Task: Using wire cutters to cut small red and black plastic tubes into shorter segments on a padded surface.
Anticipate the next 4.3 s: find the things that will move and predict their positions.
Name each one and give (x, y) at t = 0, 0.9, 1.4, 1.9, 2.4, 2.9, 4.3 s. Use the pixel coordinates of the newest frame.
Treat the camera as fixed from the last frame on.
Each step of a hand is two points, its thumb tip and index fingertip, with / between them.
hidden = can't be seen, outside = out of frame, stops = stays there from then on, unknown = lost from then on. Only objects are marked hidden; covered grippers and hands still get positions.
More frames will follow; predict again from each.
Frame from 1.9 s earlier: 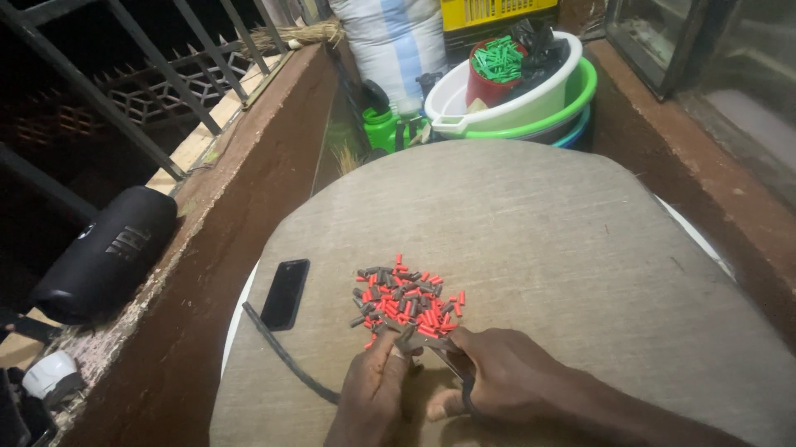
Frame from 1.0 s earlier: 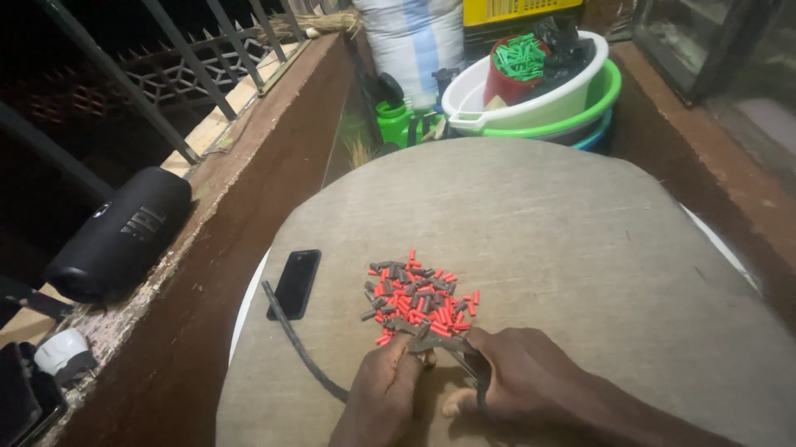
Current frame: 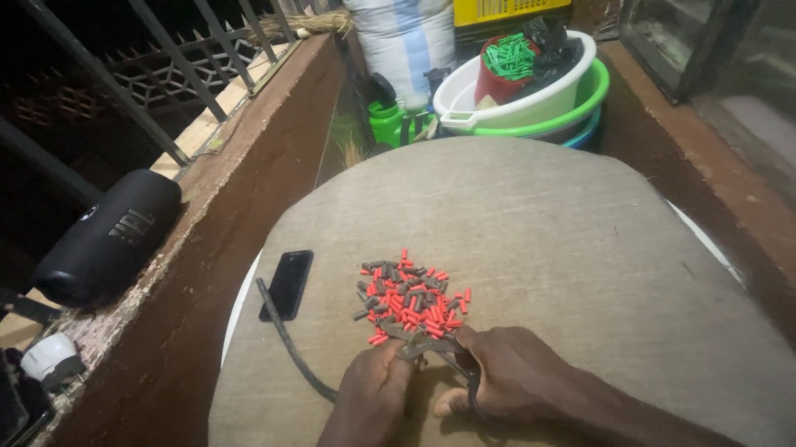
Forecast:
black-handled metal scissors: (445, 349) (446, 351) (449, 349) (448, 349) (462, 333) (457, 343) (454, 352)
long black tube: (305, 370) (299, 364) (306, 359) (303, 357) (302, 358) (317, 359) (326, 356)
left hand: (407, 352)/(405, 376) (402, 357)/(403, 379) (403, 362)/(412, 374) (420, 384)/(404, 384) (397, 342)/(413, 321) (419, 351)/(417, 367) (413, 367)/(409, 379)
right hand: (437, 410)/(461, 364) (441, 406)/(472, 379) (445, 403)/(470, 379) (453, 393)/(465, 375) (465, 401)/(480, 366) (455, 421)/(475, 367) (453, 408)/(480, 381)

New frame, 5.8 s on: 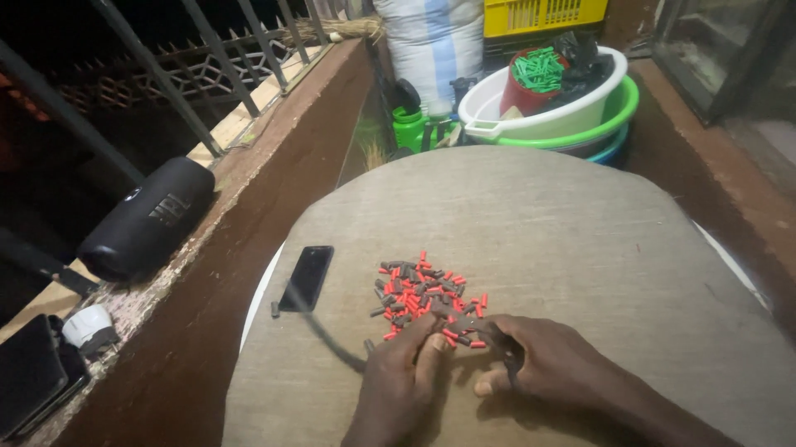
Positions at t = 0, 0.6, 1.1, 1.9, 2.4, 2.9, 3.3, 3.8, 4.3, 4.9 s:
black-handled metal scissors: (479, 327) (488, 341) (482, 349) (475, 347) (474, 351) (474, 353) (471, 351) (469, 357) stops
long black tube: (340, 351) (359, 351) (364, 347) (344, 353) (356, 350) stops
left hand: (437, 338)/(451, 343) (451, 348)/(458, 354) (446, 353)/(450, 353) (432, 349)/(435, 360) (437, 349)/(445, 351) (442, 352)/(423, 384) (434, 354)/(451, 360) (434, 361)/(443, 379) (442, 362)/(446, 374) (428, 368)/(410, 390)
right hand: (480, 383)/(478, 372) (494, 409)/(490, 366) (478, 427)/(501, 381) (467, 413)/(502, 381) (458, 417)/(499, 385) (473, 414)/(497, 387) (458, 409)/(496, 383) (473, 400)/(497, 383) (462, 435)/(495, 386) (482, 396)/(502, 388)

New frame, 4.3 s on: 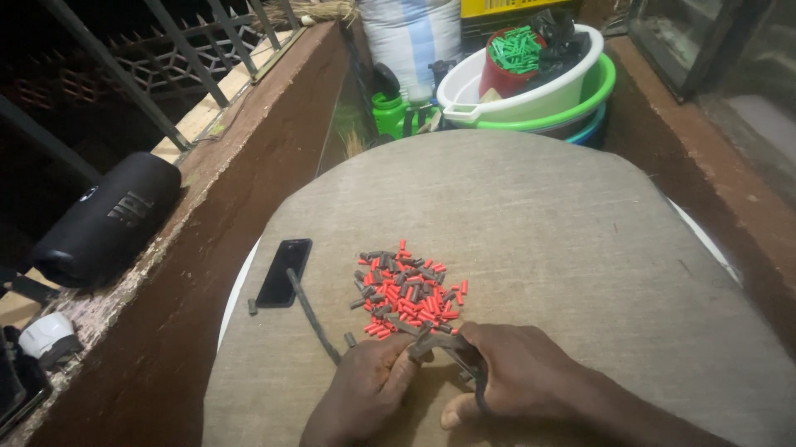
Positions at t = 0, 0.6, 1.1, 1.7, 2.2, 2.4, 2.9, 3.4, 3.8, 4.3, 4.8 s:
black-handled metal scissors: (453, 344) (450, 346) (450, 344) (470, 299) (460, 304) (470, 300) (482, 276) (481, 283) (484, 284) (485, 303) (464, 315)
long black tube: (330, 348) (332, 345) (331, 345) (334, 361) (334, 361) (334, 361) (334, 361) (334, 361) (334, 361) (333, 322) (346, 315)
short black tube segment: (252, 307) (252, 307) (252, 307) (252, 307) (246, 317) (244, 321) hidden hidden hidden hidden hidden
left hand: (422, 351)/(427, 363) (410, 357)/(392, 380) (418, 351)/(394, 379) (431, 379)/(424, 348) (246, 323)/(247, 295) (253, 324)/(249, 299) (297, 314)/(374, 279) (362, 317)/(395, 296) (431, 373)/(421, 372) (419, 292)/(434, 277) (429, 313)/(420, 329)
right hand: (443, 423)/(476, 372) (463, 383)/(483, 373) (463, 378)/(482, 376) (455, 332)/(480, 340) (464, 343)/(471, 344) (469, 334)/(476, 343) (479, 313)/(483, 310) (470, 320)/(482, 320) (471, 324)/(476, 325) (468, 349)/(475, 339) (464, 378)/(469, 345)

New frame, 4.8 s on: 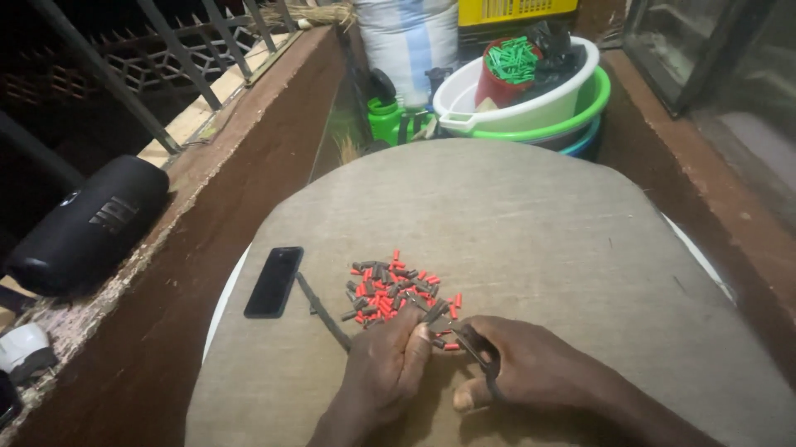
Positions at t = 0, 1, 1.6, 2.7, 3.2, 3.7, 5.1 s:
black-handled metal scissors: (460, 334) (441, 340) (438, 343) (439, 340) (437, 342) (440, 339) (445, 340)
long black tube: (340, 335) (325, 327) (332, 323) (329, 324) (327, 325) (328, 328) (324, 334)
left hand: (425, 331)/(414, 347) (393, 330)/(393, 349) (399, 335)/(399, 355) (404, 331)/(394, 358) (398, 340)/(391, 370) (413, 331)/(406, 359) (415, 331)/(411, 346)
right hand: (459, 400)/(464, 364) (422, 402)/(460, 371) (420, 415)/(460, 373) (421, 397)/(460, 372) (420, 387)/(471, 372) (426, 412)/(460, 369) (445, 387)/(476, 382)

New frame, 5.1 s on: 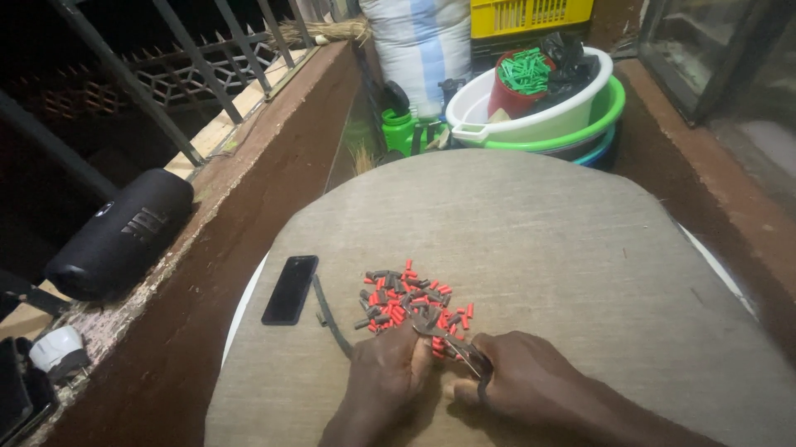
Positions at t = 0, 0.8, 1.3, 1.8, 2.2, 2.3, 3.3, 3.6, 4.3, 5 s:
long black tube: (340, 338) (342, 334) (341, 334) (341, 334) (343, 333) (343, 332) (350, 323) (348, 321) (348, 323) (337, 323)
left hand: (427, 337)/(423, 352) (412, 343)/(401, 364) (415, 343)/(406, 368) (428, 342)/(413, 376) (418, 345)/(417, 370) (419, 342)/(405, 370) (422, 339)/(416, 361) (417, 334)/(417, 358) (419, 344)/(414, 367) (417, 338)/(440, 356)
right hand: (457, 392)/(488, 388) (447, 388)/(486, 377) (441, 389)/(474, 386) (447, 402)/(476, 379) (449, 389)/(487, 382) (458, 386)/(490, 382) (455, 413)/(475, 374) (433, 407)/(473, 377) (442, 426)/(466, 375) (446, 389)/(479, 369)

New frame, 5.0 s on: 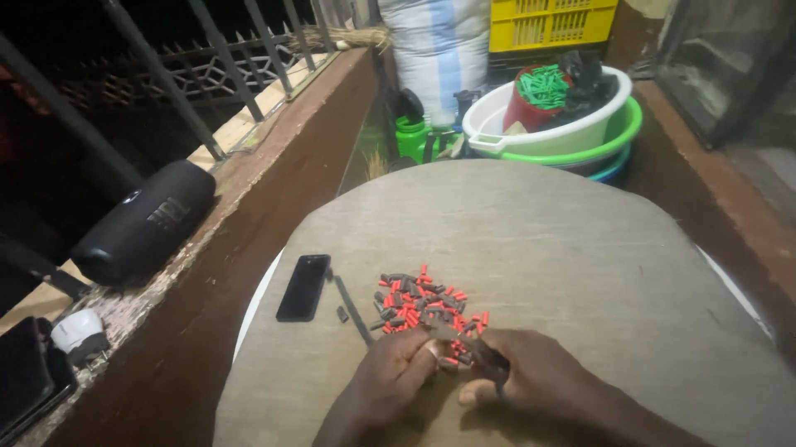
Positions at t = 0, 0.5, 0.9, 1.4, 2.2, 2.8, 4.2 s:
black-handled metal scissors: (473, 346) (485, 329) (483, 341) (473, 351) (465, 355) (467, 354) (487, 338)
left hand: (438, 342)/(460, 361) (430, 340)/(442, 315) (428, 337)/(446, 335) (442, 343)/(428, 367) (434, 346)/(428, 374) (434, 341)/(421, 380) (422, 331)/(435, 313)
right hand: (463, 395)/(497, 377) (482, 387)/(490, 365) (480, 411)/(501, 373) (466, 422)/(497, 379) (451, 426)/(485, 382) (463, 394)/(499, 384) (477, 407)/(487, 366)

